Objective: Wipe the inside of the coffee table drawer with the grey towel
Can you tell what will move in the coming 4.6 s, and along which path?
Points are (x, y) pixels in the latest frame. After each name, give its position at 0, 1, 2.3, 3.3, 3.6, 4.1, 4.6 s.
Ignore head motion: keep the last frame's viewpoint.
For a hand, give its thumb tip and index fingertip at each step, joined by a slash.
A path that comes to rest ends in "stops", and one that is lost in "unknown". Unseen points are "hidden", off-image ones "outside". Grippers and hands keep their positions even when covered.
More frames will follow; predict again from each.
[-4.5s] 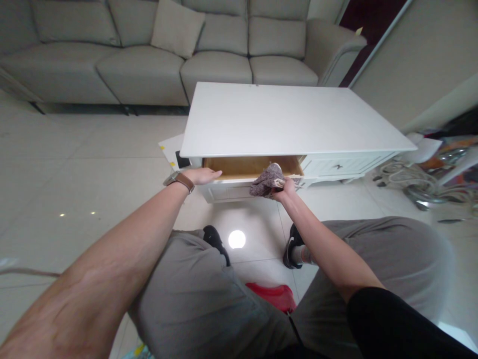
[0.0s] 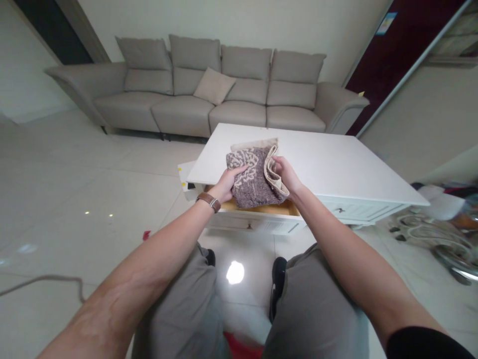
grey patterned towel: (255, 176) (268, 168) (282, 169) stops
white drawer with wooden interior: (250, 214) (250, 214) (250, 207) (249, 202) stops
left hand: (250, 166)/(252, 166) (246, 175)/(243, 177) (232, 213)/(231, 213) (228, 208)/(228, 198) (228, 205)/(228, 195) (228, 202)/(225, 190) unknown
right hand: (268, 159)/(264, 162) (277, 165)/(282, 156) (273, 200)/(269, 198) (276, 210)/(275, 208) (272, 207)/(272, 204) (272, 205)/(271, 197) (268, 206)/(268, 199)

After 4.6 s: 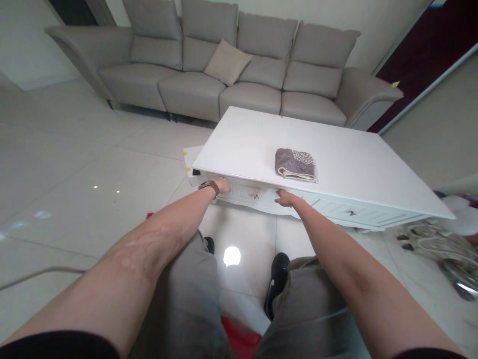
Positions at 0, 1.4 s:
right hand: (276, 202)/(276, 194) (252, 212)/(244, 189)

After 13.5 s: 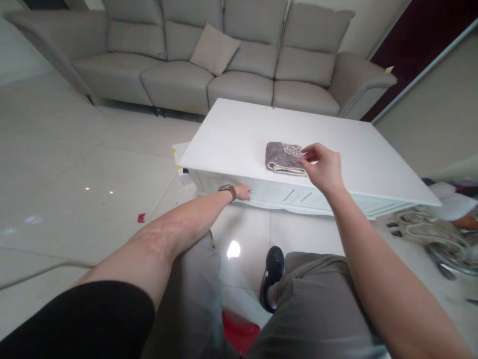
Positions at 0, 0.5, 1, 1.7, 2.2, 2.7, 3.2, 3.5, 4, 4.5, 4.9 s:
grey patterned towel: (286, 158) (286, 158) (286, 158) (286, 158) (286, 158) (286, 158) (286, 158) (286, 158) (286, 158) (279, 164) (253, 179)
white drawer with wooden interior: (245, 191) (247, 190) (246, 190) (249, 197) (250, 205) (249, 208) (250, 215) (250, 219) (246, 226) stops
left hand: (248, 200)/(252, 194) (249, 204)/(253, 194) (249, 211)/(250, 204) (243, 200)/(248, 195) (231, 208)/(232, 210) (231, 216)/(231, 216) (227, 232)/(229, 224) (224, 243)/(228, 234) (273, 185)/(278, 172) (278, 183)/(281, 168) (245, 187)/(248, 185)
right hand: (297, 159)/(301, 154) (305, 179)/(302, 176) (296, 201)/(293, 195) (293, 209)/(290, 204) (296, 224)/(292, 215) (301, 229)/(294, 220) (302, 242)/(296, 234) (300, 252)/(299, 245) (290, 251)/(282, 239) (271, 255)/(254, 232) (257, 242)/(247, 222)

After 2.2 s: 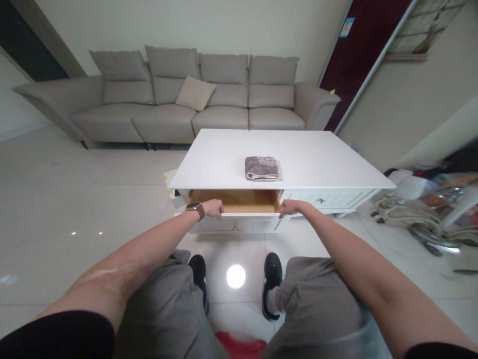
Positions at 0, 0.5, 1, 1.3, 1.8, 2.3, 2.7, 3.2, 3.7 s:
grey patterned towel: (264, 168) (264, 168) (264, 168) (264, 168) (264, 168) (258, 173) (236, 190) (226, 197) (235, 189)
white drawer with wooden interior: (237, 212) (236, 215) (237, 221) (237, 225) (235, 231) stops
left hand: (220, 218)/(221, 219) (220, 225)/(221, 225) (218, 240)/(219, 233) (215, 249)/(219, 242) (253, 191)/(255, 179) (258, 189)/(259, 176) (229, 197)/(232, 194) (223, 194)/(227, 192) (239, 186)/(242, 180)
right hand: (279, 222)/(276, 215) (283, 225)/(278, 220) (285, 236)/(282, 231) (285, 245)/(285, 240) (274, 245)/(267, 237) (251, 245)/(237, 230) (239, 237)/(230, 223) (239, 212)/(236, 202) (238, 182)/(241, 181)

